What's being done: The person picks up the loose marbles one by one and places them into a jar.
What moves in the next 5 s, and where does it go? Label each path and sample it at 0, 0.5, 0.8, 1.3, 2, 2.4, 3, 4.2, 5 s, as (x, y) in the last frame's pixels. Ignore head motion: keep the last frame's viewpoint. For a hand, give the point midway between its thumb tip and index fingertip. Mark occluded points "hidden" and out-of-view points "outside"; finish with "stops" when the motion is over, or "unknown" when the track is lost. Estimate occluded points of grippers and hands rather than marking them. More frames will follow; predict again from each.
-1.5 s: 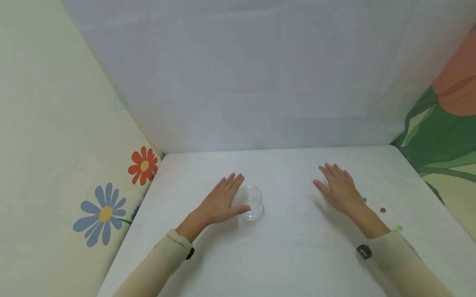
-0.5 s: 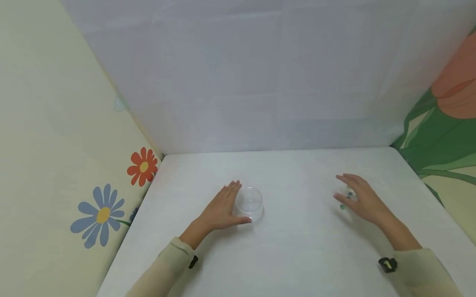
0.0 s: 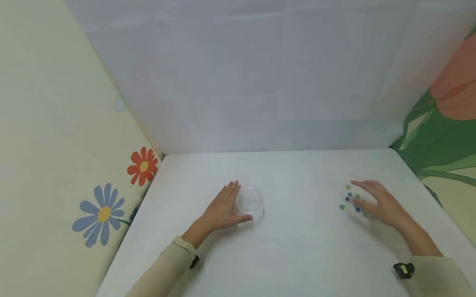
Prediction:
dark red marble: (382, 212) (382, 212) (382, 212) (382, 212) (382, 212) (382, 212) (382, 212) (365, 203) (347, 203)
right hand: (344, 190) (363, 191) (367, 195) (370, 203) (373, 210) (373, 211) (373, 212) (356, 203) (338, 202)

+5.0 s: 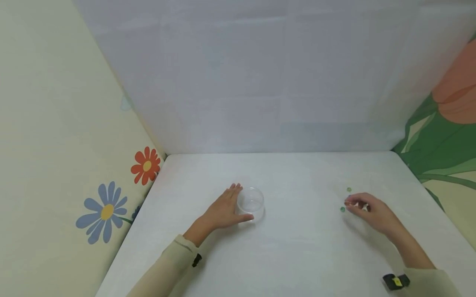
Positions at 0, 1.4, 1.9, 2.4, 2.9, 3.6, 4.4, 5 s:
dark red marble: (347, 204) (311, 201) (300, 200) (289, 199) (278, 198) (265, 198) (260, 197) hidden
right hand: (338, 204) (302, 202) (291, 200) (280, 200) (269, 200) (256, 199) (251, 199) (250, 198)

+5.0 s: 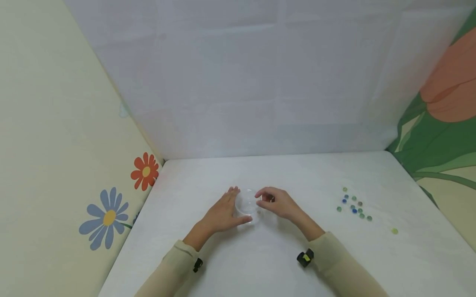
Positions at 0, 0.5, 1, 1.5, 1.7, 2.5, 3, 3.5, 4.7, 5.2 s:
right hand: (248, 200) (249, 200) (260, 199) (273, 199) (279, 200) (302, 203) (314, 205) (328, 207) (364, 215) (375, 216)

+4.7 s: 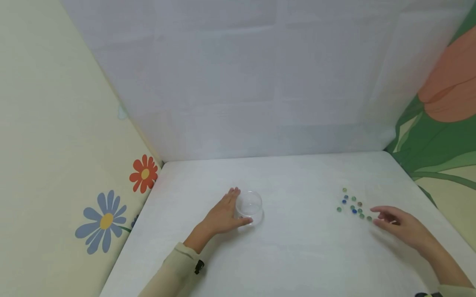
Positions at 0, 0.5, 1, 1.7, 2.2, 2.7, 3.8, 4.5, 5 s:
yellow marble: (395, 230) (395, 230) (395, 230) (395, 230) (395, 230) (395, 231) (379, 223) (362, 218) (351, 216)
right hand: (364, 215) (375, 217) (384, 221) (384, 227) (384, 229) (386, 231) (369, 222) (353, 219) (340, 215)

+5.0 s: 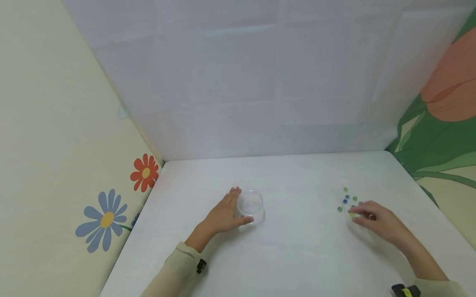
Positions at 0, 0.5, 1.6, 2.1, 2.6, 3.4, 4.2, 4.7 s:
yellow marble: (353, 215) (339, 213) (317, 209) (308, 207) (298, 205) (283, 203) (268, 202) (263, 199)
right hand: (342, 215) (330, 214) (308, 208) (299, 208) (289, 207) (275, 205) (258, 203) (253, 201)

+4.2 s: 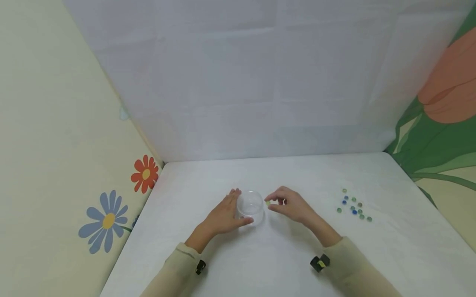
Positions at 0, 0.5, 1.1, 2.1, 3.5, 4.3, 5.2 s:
yellow marble: (269, 203) (264, 200) (256, 197) hidden (263, 214) stops
right hand: (259, 204) (254, 202) (247, 199) (244, 198) (274, 200) (298, 204) (327, 212)

